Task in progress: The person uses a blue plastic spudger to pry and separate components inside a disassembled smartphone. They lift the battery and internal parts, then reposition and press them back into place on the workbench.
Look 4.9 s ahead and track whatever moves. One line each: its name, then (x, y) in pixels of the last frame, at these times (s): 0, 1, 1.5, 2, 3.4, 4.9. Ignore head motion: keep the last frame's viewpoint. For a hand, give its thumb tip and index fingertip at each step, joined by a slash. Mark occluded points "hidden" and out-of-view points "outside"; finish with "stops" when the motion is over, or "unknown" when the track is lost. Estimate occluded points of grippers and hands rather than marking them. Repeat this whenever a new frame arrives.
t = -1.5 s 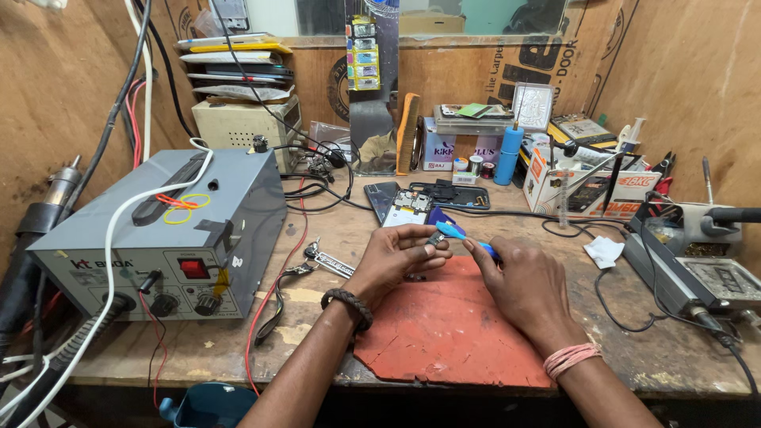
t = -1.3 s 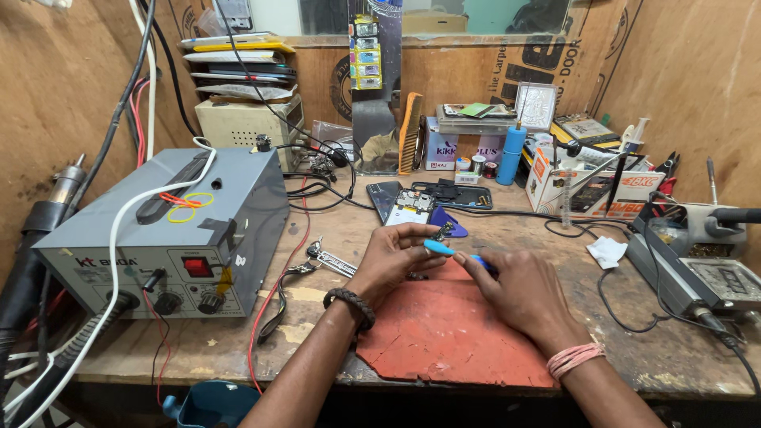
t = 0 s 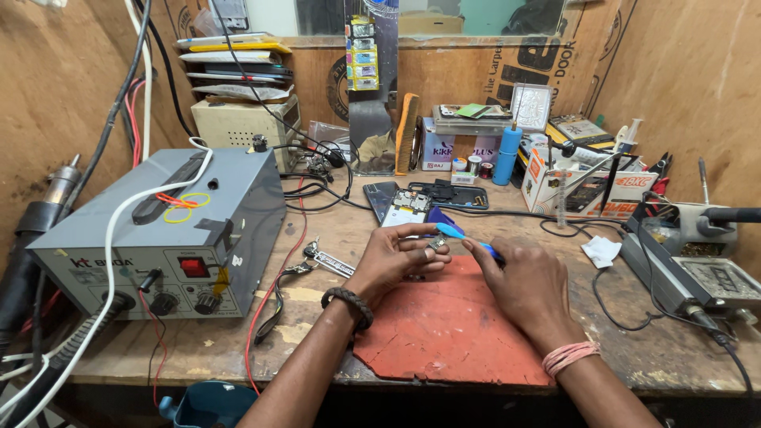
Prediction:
small dark circuit board: (436, 243) (436, 241) (426, 231) (423, 231) (399, 218) (456, 261)
left hand: (431, 252)/(436, 229) (428, 244)/(435, 232) (421, 235)/(419, 208) (423, 231)/(428, 216) (397, 220)/(399, 206) (394, 220)/(376, 222)
right hand: (467, 246)/(493, 260) (478, 238)/(497, 253) (469, 249)/(496, 272) (465, 254)/(487, 270) (482, 248)/(505, 265) (507, 250)/(511, 240)

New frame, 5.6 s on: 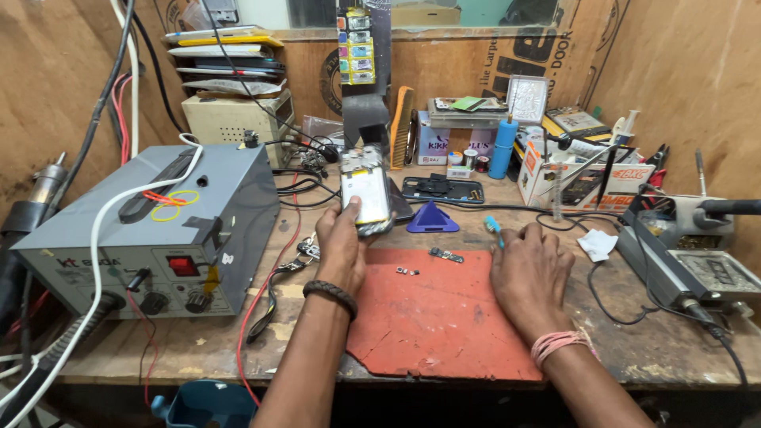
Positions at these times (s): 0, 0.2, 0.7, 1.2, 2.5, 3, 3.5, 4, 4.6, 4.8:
blue toothbrush-like plastic tool: (496, 232) (490, 234) (488, 241) (469, 228) (482, 242) (498, 238) (478, 246) (493, 242) (482, 242) (466, 261)
opened smartphone with white battery: (366, 191) (368, 193) (391, 205) (392, 211) (393, 203) (406, 209) (423, 214) (426, 220) (402, 213) (392, 208)
left hand: (354, 198)/(359, 197) (372, 200)/(371, 186) (416, 226)/(400, 196) (398, 219)/(397, 202) (402, 224)/(390, 193) (411, 230)/(402, 199) (426, 238)/(418, 204) (426, 243)/(422, 206) (407, 232)/(400, 206) (400, 226)/(393, 201)
right hand: (493, 248)/(503, 237) (498, 250)/(502, 240) (491, 249)/(499, 240) (477, 240)/(478, 229) (471, 238)/(483, 247) (490, 240)/(506, 250) (453, 256)/(465, 246) (477, 244)/(487, 251) (463, 239)/(485, 259) (446, 260)/(460, 265)

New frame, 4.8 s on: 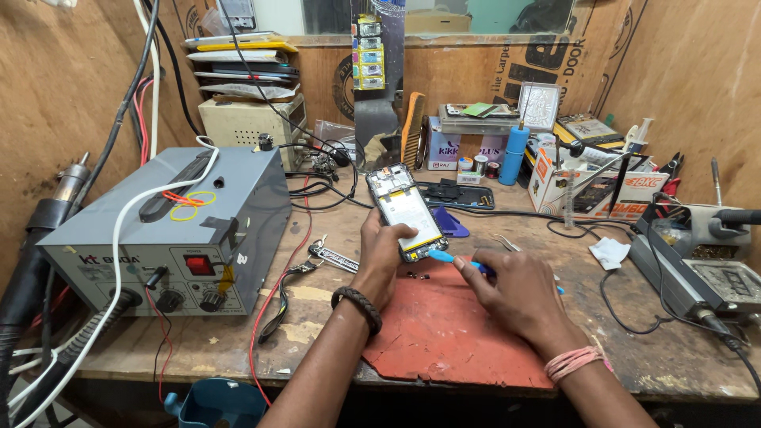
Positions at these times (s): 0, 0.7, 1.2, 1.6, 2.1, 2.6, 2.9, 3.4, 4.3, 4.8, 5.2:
opened smartphone with white battery: (405, 213) (413, 210) (422, 211) (418, 210) (417, 207) (416, 208) (413, 207) (423, 212) (421, 213) (421, 214) (406, 205)
left hand: (411, 230)/(405, 205) (418, 231)/(411, 206) (426, 235)/(418, 204) (423, 232)/(414, 201) (423, 231)/(412, 202) (422, 230)/(414, 201) (419, 229)/(409, 200) (426, 237)/(419, 207) (426, 235)/(418, 202) (426, 233)/(419, 203) (413, 226)/(404, 199)
right hand: (458, 265)/(472, 271) (466, 260)/(478, 264) (456, 268)/(477, 270) (466, 267)/(477, 271) (468, 268)/(478, 271) (462, 267)/(476, 270) (466, 260)/(491, 266) (453, 273)/(470, 268) (460, 271)/(481, 272) (449, 284)/(461, 271) (452, 273)/(472, 272)

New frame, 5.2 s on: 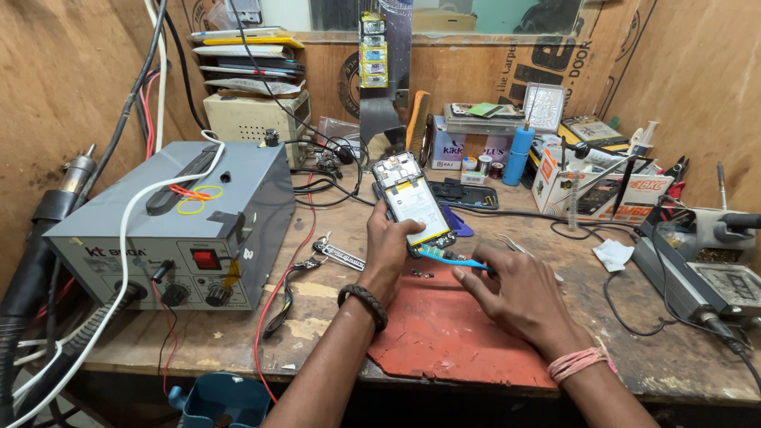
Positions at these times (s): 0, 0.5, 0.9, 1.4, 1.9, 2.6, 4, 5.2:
blue toothbrush-like plastic tool: (474, 264) (461, 254) (457, 254) (457, 257) (476, 260) (465, 268) (474, 270) (478, 266)
opened smartphone with white battery: (413, 203) (405, 205) (411, 200) (416, 209) (397, 211) (420, 214) (412, 215) (411, 212)
left hand: (419, 225)/(410, 197) (413, 218)/(403, 197) (421, 221)/(407, 197) (426, 224)/(417, 203) (404, 219)/(396, 213) (428, 230)/(423, 211) (415, 228)/(414, 213) (410, 226)/(411, 213)
right hand: (458, 271)/(477, 272) (471, 259)/(483, 272) (467, 261)/(479, 276) (464, 265)/(473, 268) (465, 262)/(477, 265) (457, 273)/(465, 267) (460, 271)/(467, 262) (463, 267)/(470, 260)

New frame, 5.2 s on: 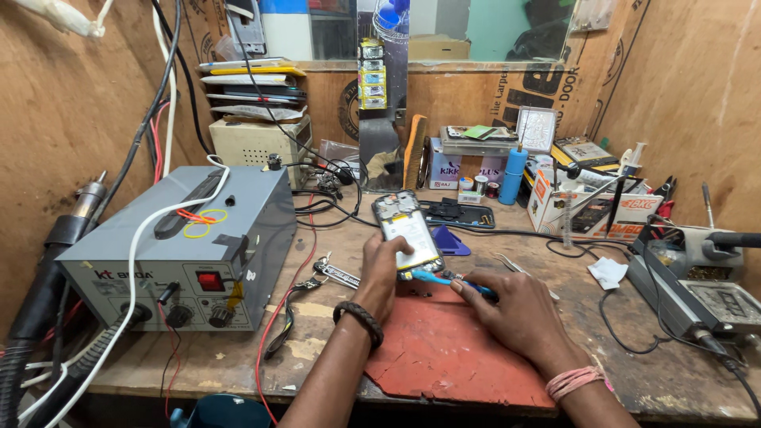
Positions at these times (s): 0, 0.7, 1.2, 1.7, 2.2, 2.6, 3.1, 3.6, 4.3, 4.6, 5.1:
blue toothbrush-like plastic tool: (473, 287) (478, 282) (508, 268) (493, 277) (488, 279) (474, 293) (486, 281) (480, 286) (553, 294) (543, 295) (543, 295)
left hand: (407, 248)/(408, 235) (399, 247)/(401, 236) (393, 240)/(398, 234) (399, 242)/(405, 236) (398, 240)/(403, 236) (411, 245)/(412, 232) (414, 247)/(406, 221) (415, 249)/(404, 222) (388, 224)/(408, 224) (404, 237)/(406, 223) (421, 256)/(409, 227)
right hand: (458, 289)/(466, 281) (461, 283)/(469, 278) (494, 258)/(497, 266) (475, 269)/(483, 268) (469, 274)/(477, 270) (455, 293)/(462, 284) (473, 277)/(479, 276) (463, 283)/(470, 279) (477, 281)/(480, 269) (462, 288)/(465, 274) (475, 273)/(478, 267)

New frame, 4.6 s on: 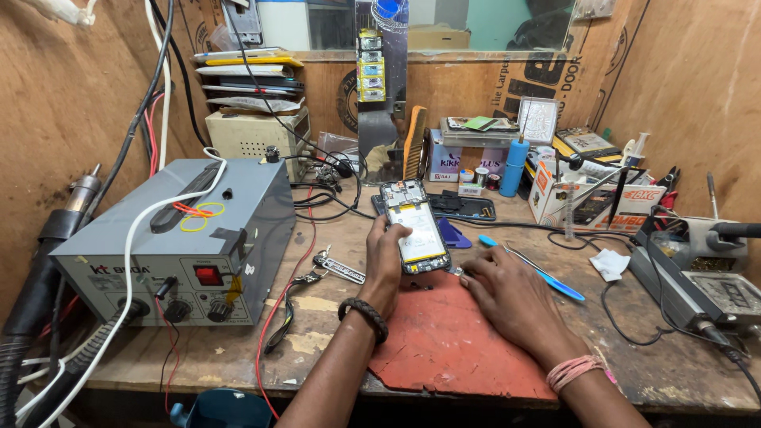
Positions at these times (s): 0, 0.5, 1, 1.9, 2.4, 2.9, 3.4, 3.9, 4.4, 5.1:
small dark circuit board: (458, 272) (464, 256) (445, 264) (445, 266) (438, 266) (438, 273) (436, 275) (438, 275) (452, 270) (459, 270)
opened smartphone with white battery: (415, 227) (418, 229) (431, 233) (435, 234) (433, 234) (435, 234) (436, 235) (436, 233) (443, 225) (450, 226)
left hand: (405, 228)/(407, 214) (422, 247)/(410, 218) (435, 253)/(424, 218) (436, 256)/(427, 219) (430, 254)/(424, 218) (433, 255)/(429, 220) (433, 256)/(427, 222) (441, 264)/(429, 223) (439, 268)/(416, 208) (448, 273)/(419, 207)
right hand: (464, 280)/(466, 266) (477, 265)/(480, 259) (468, 270)/(462, 257) (470, 266)/(476, 253) (465, 279)/(461, 258) (463, 281)/(456, 269) (460, 285)/(455, 273) (467, 287)/(454, 275) (471, 272)/(472, 249) (474, 272)/(474, 259)

